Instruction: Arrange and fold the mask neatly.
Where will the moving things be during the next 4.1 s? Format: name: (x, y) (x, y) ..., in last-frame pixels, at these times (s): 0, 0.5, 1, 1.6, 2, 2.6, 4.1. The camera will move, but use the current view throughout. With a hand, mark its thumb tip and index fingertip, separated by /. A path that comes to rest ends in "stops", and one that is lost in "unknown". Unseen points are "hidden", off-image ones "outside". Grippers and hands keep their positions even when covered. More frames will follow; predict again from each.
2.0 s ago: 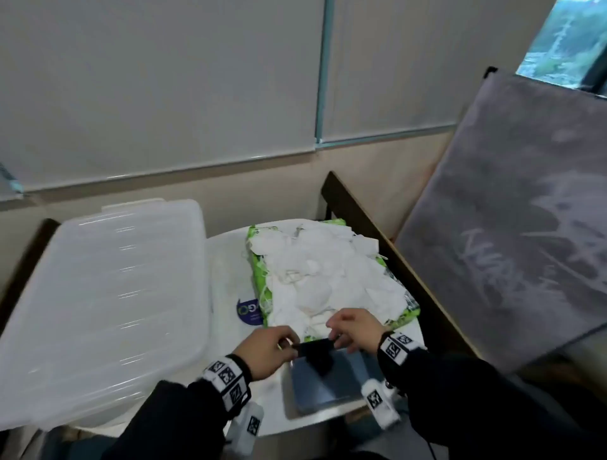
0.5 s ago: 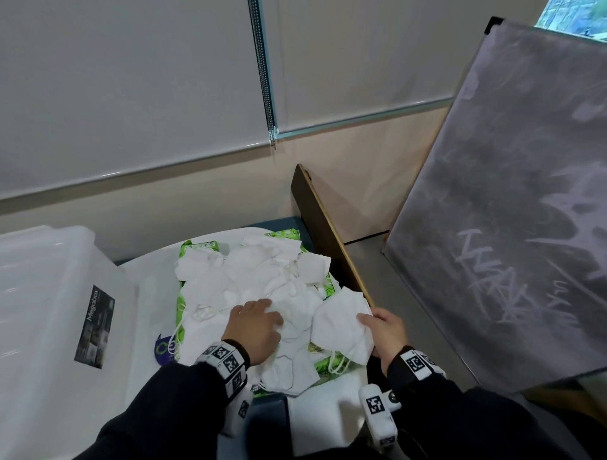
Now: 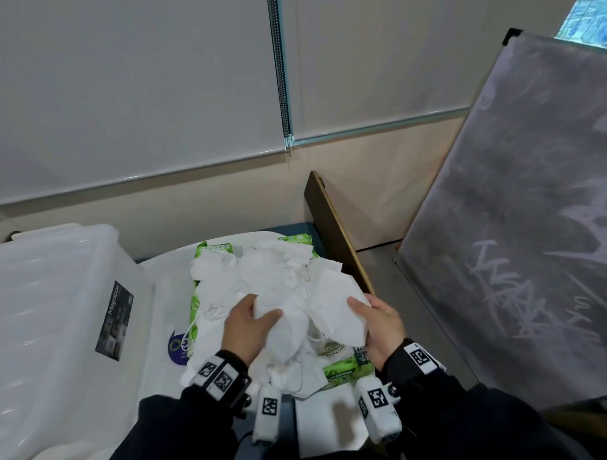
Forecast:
white folded face mask: (337, 306) (274, 302) (275, 339) (196, 399) (206, 432) (209, 433) hidden
left hand: (281, 311)/(273, 310) (261, 279)/(277, 280) (269, 327)/(268, 302) (193, 396)/(190, 376) (197, 421)/(204, 408) (201, 414)/(204, 403) (300, 340)/(298, 318)
right hand: (348, 303)/(348, 298) (272, 331)/(265, 307) (283, 337)/(280, 325) (235, 388)/(241, 389) (245, 428)/(247, 423) (277, 400)/(280, 389) (328, 330)/(332, 327)

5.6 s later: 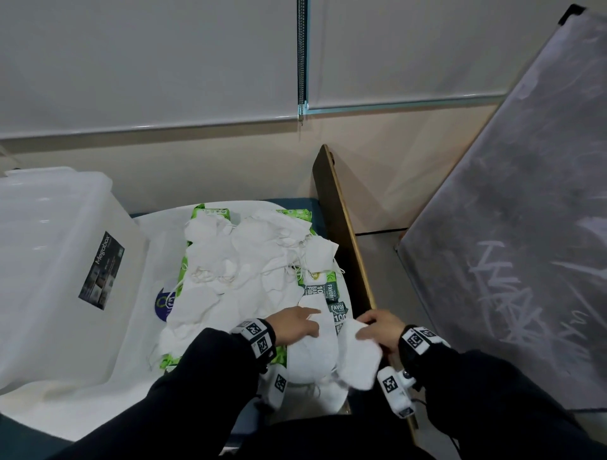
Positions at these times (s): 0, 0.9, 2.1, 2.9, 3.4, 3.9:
white folded face mask: (358, 354) (310, 326) (213, 328) (178, 381) (196, 385) (195, 387)
left hand: (319, 335)/(322, 317) (311, 295)/(306, 318) (199, 328)/(208, 301) (151, 375)/(169, 361) (163, 390)/(165, 387) (161, 385)/(164, 384)
right hand: (358, 339)/(355, 329) (310, 291)/(303, 296) (217, 358)/(224, 303) (205, 376)/(211, 373) (227, 388)/(227, 382) (217, 375)/(232, 359)

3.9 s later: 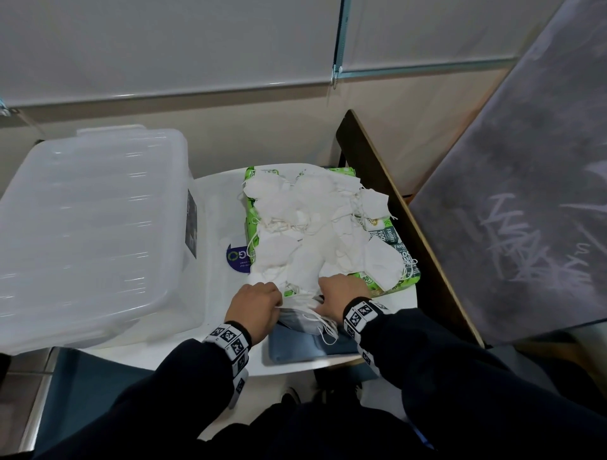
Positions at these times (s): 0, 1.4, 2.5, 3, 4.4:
white folded face mask: (383, 263) (383, 263) (383, 263) (383, 263) (392, 232)
left hand: (271, 315)/(272, 313) (284, 311)/(283, 303) (282, 312)/(283, 296) (296, 304)/(292, 288) (353, 208)/(349, 218)
right hand: (317, 303)/(326, 291) (330, 291)/(329, 295) (330, 295)/(332, 291) (339, 279)/(342, 274) (396, 226)/(396, 224)

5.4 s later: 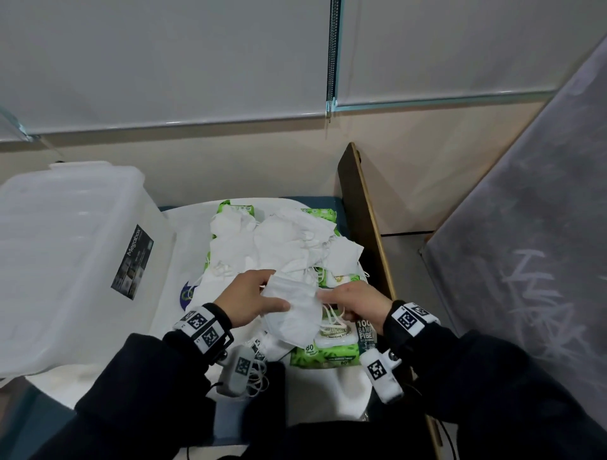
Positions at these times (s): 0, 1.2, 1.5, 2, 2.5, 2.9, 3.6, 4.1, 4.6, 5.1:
white folded face mask: (292, 310) (186, 396) (196, 406) (208, 399) (206, 402) (204, 398) hidden hidden hidden hidden
white folded face mask: (342, 256) (342, 256) (342, 256) (342, 256) (342, 256) (342, 256) (339, 256) (333, 273) (320, 261) (322, 268)
white folded face mask: hidden hidden hidden hidden hidden hidden (296, 262) (275, 236) (269, 251) hidden
left hand: (289, 304)/(289, 290) (165, 390)/(177, 370) (182, 395)/(182, 393) (179, 400)/(181, 395) (187, 387)/(185, 388) (230, 330)/(230, 324) (285, 297)/(291, 272) (260, 257)/(258, 260) (229, 243)/(226, 247) (206, 262)/(171, 240)
right hand: (317, 292)/(336, 306) (218, 386)/(227, 392) (236, 390)/(238, 382) (248, 386)/(250, 381) (270, 363)/(278, 361) (324, 315)/(325, 315) (350, 253)/(352, 244) (335, 283)/(350, 267) (337, 271)/(335, 265) (338, 245)/(335, 251)

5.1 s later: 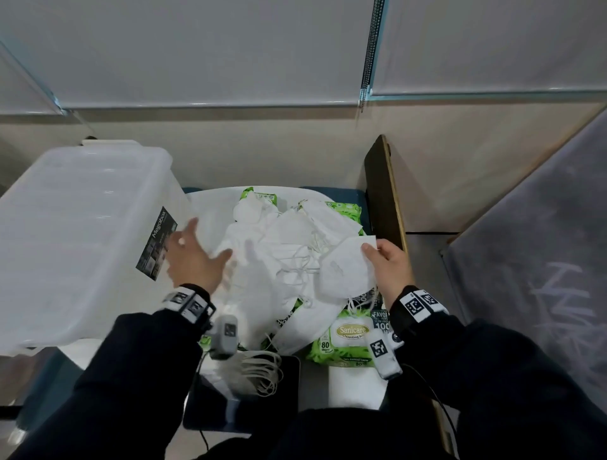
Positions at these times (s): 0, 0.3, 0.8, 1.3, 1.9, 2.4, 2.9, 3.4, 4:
white folded face mask: (346, 267) (325, 276) (321, 288) (337, 289) (249, 304) (222, 331) (216, 356) (230, 376) (225, 379)
white folded face mask: hidden hidden (274, 292) (257, 281) hidden hidden hidden hidden hidden
left hand: (229, 251)/(196, 225) (324, 281)/(315, 253) (259, 293)/(259, 287) (246, 282)/(244, 283) (236, 289)/(235, 278) (198, 323)/(197, 311) (188, 357)/(155, 356) (196, 384)/(190, 382) (203, 373)/(197, 361)
right hand: (365, 245)/(362, 251) (342, 258)/(336, 264) (329, 286)/(334, 289) (358, 284)/(359, 285) (243, 325)/(245, 312) (226, 349)/(230, 337) (232, 362)/(240, 355) (241, 402)/(252, 396) (272, 341)/(274, 342)

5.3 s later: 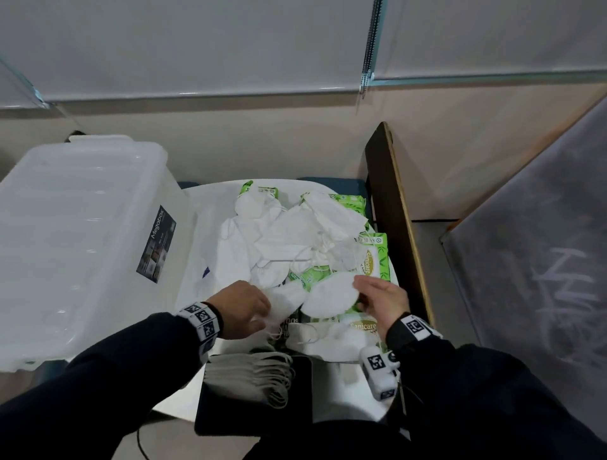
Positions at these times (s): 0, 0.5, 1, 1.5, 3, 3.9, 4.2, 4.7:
white folded face mask: (331, 295) (359, 300) (347, 295) (343, 299) (253, 339) (239, 387) (237, 387) (238, 379)
left hand: (263, 323)/(263, 318) (288, 282)/(276, 267) (281, 279)/(273, 279) (279, 277)/(272, 274) (224, 335)/(228, 322) (206, 392)/(215, 379) (206, 383)/(204, 381) (239, 306)/(246, 295)
right hand: (355, 287)/(357, 281) (374, 288)/(375, 277) (357, 288)/(356, 279) (353, 288)/(350, 282) (304, 323)/(305, 330) (263, 398)/(264, 392) (280, 379)/(279, 378) (276, 309)/(277, 305)

